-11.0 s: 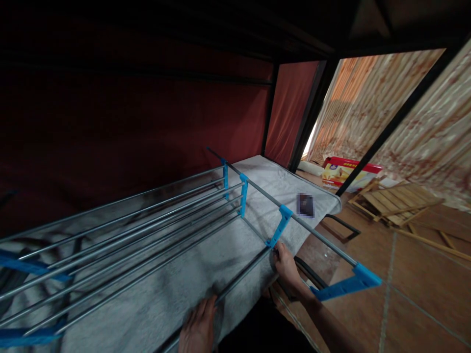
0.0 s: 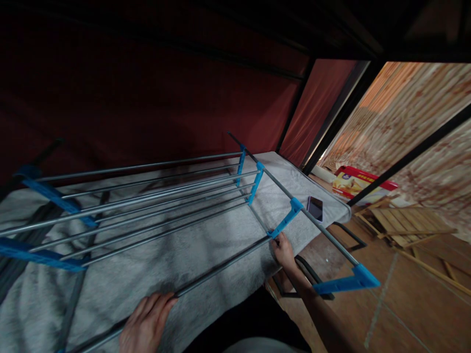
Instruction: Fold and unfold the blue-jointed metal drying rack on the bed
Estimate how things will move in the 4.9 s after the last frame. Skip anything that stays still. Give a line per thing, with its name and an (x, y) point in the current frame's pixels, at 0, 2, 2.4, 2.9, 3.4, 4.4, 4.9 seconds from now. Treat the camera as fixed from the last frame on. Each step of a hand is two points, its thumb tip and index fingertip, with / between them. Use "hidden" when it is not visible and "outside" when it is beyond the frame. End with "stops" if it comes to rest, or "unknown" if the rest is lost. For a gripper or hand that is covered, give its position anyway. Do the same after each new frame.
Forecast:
metal drying rack with blue joints: (180, 231) (187, 231) (186, 229) (185, 228) (186, 226) (191, 225) (182, 226)
left hand: (172, 306)/(174, 297) (158, 320)/(161, 305) outside outside outside outside unknown
right hand: (274, 242)/(270, 234) (274, 246)/(276, 244) (273, 245)/(274, 240) (273, 237)/(272, 234) stops

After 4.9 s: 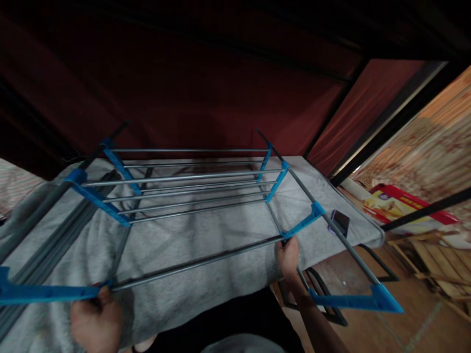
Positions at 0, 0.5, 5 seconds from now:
right hand: (280, 242)/(284, 237) (280, 242)/(284, 240) (266, 254)/(262, 253)

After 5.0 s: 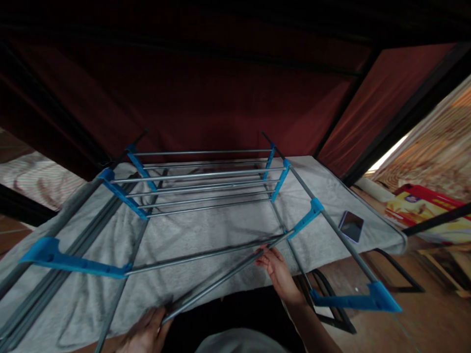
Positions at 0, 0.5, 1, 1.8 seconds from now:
loose metal rod: (217, 282) (201, 264) (200, 259) (216, 251)
right hand: (266, 251)/(263, 250) (264, 242)/(263, 243) (263, 240)/(262, 241) (259, 247)/(254, 251)

